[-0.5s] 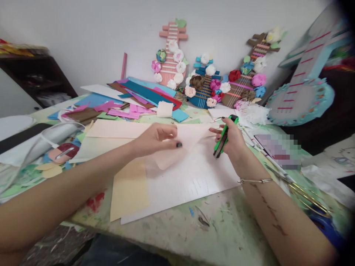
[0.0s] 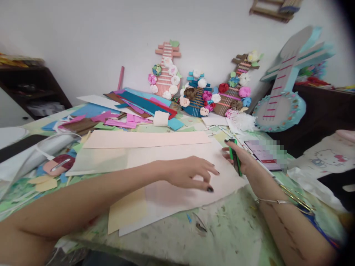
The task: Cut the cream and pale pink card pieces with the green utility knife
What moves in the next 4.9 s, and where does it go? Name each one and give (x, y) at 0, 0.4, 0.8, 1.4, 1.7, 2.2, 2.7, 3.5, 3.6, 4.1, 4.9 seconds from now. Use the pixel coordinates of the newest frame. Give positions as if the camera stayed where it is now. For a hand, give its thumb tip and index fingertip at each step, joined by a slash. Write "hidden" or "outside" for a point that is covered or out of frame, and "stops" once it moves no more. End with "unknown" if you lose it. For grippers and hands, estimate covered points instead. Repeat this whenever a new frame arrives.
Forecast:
green utility knife: (235, 156) (239, 164) (241, 160) (244, 163) (243, 161) (236, 152) (236, 151) (228, 153) (228, 152) (234, 148) (206, 166)
thin cream-pink paper sheet: (172, 159) (175, 165) (179, 155) (179, 147) (179, 147) (180, 148) (182, 146) stops
long pale pink card strip: (149, 139) (154, 140) (156, 134) (160, 129) (157, 131) stops
left hand: (209, 187)/(205, 189) (156, 137)/(153, 131) (160, 130)/(155, 130) (168, 129)/(168, 126) (192, 186)/(197, 176) (199, 181)/(196, 176) (195, 175)/(197, 177) (196, 173)/(198, 174) (196, 173)/(198, 174) (195, 169)/(198, 172) (194, 167)/(193, 172)
right hand: (223, 142)/(225, 150) (220, 163)/(226, 161) (225, 155)/(229, 155) (230, 158)/(234, 160) (230, 156)/(236, 162) (228, 156)/(234, 158) (227, 154)/(235, 160) (226, 153)/(233, 157) (225, 153)/(232, 157) (228, 150)/(231, 147) (210, 170)/(210, 173)

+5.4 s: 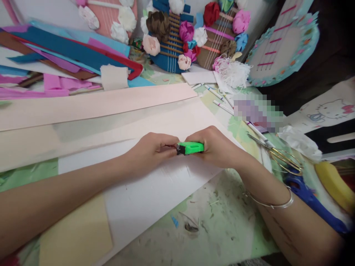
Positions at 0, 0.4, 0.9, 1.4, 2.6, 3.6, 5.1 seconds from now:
green utility knife: (191, 149) (191, 148) (197, 161) (203, 160) (205, 170) (201, 167) (201, 157)
thin cream-pink paper sheet: (144, 125) (143, 125) (143, 125) (145, 125) (142, 124) (142, 122) (136, 122)
left hand: (175, 151)/(174, 159) (173, 152)/(175, 158) (174, 161)/(177, 167) (167, 182)/(182, 169) (159, 192)/(176, 162) (155, 190)/(173, 152) (147, 183)/(168, 150)
right hand: (201, 151)/(200, 155) (201, 152)/(199, 155) (201, 158)/(191, 165) (214, 153)/(182, 154) (206, 167)/(179, 158) (204, 164)/(178, 150) (211, 155)/(180, 144)

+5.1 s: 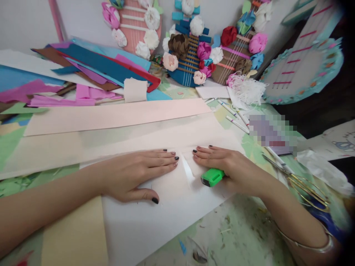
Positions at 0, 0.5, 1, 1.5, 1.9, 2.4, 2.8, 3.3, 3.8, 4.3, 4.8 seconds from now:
green utility knife: (213, 177) (207, 170) (210, 168) (213, 173) (255, 154) (216, 191) (223, 194) (223, 195) (257, 181) (306, 162) (279, 173)
thin cream-pink paper sheet: (154, 138) (152, 137) (151, 138) (152, 142) (151, 143) (158, 138) (160, 142) stops
left hand: (158, 199)/(181, 167) (159, 199)/(176, 163) (157, 197)/(176, 165) (168, 203)/(179, 190) (178, 185)/(185, 166) (163, 116)/(158, 120) (161, 125)/(152, 127) (162, 125)/(158, 128) (165, 137)/(173, 141) (145, 160)/(149, 148) (229, 192)/(220, 191)
right hand: (223, 175)/(192, 160) (219, 170)/(192, 151) (222, 168)/(194, 152) (226, 169)/(198, 154) (236, 157)/(239, 154) (224, 190)/(196, 177) (235, 192)/(203, 184) (236, 193)/(202, 182) unknown

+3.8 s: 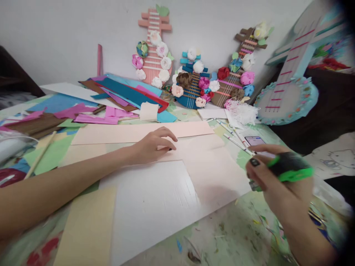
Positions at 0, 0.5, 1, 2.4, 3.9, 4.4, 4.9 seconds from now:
green utility knife: (243, 187) (277, 170) (252, 176) (192, 191) (196, 190) (231, 165) (214, 164)
left hand: (170, 147)/(176, 151) (153, 166)/(156, 157) (217, 191)/(212, 194) (166, 171)/(168, 181) (163, 166)/(165, 175) (161, 150)/(164, 152) (152, 161)/(161, 166)

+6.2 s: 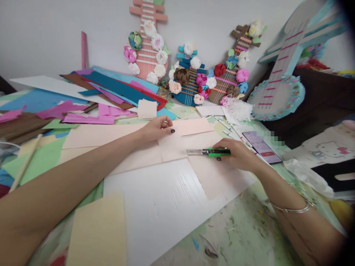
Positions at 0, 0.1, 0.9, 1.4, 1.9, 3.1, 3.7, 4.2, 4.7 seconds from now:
green utility knife: (212, 152) (212, 153) (207, 156) (209, 158) (209, 158) (206, 154) (205, 156) (208, 159) (210, 159)
thin cream-pink paper sheet: (169, 149) (170, 150) (169, 150) (169, 151) (169, 153) (169, 152) (170, 155) stops
left hand: (176, 131)/(171, 127) (176, 130)/(172, 126) (175, 135)/(173, 130) (176, 135)/(174, 131) (180, 146)/(188, 147) (175, 139)/(180, 142) (178, 146)/(183, 152) (180, 150)/(185, 154) (181, 148)/(186, 151)
right hand: (222, 157)/(212, 151) (222, 157)/(211, 152) (217, 159)/(201, 151) (218, 161)/(202, 153) (219, 159)/(203, 153) (214, 154)/(201, 149) (217, 155)/(201, 151) (223, 161)/(203, 154) (221, 160)/(204, 153)

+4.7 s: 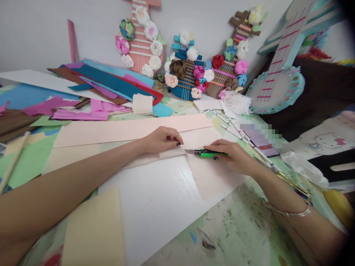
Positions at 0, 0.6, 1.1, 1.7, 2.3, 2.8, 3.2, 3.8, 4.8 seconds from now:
green utility knife: (207, 154) (206, 154) (205, 153) (204, 150) (207, 155) (203, 153) (205, 155) (204, 156) (200, 156)
left hand: (178, 143)/(183, 146) (177, 147)/(183, 149) (180, 154)/(185, 151) (180, 152)/(185, 150) (179, 151)/(184, 151) stops
right hand: (219, 155)/(201, 148) (216, 153)/(200, 149) (219, 153)/(201, 149) (216, 150)/(199, 146) (218, 155)/(202, 149) (212, 154)/(196, 149) (214, 155)/(199, 150) (214, 157)/(197, 151) (210, 157)/(193, 151)

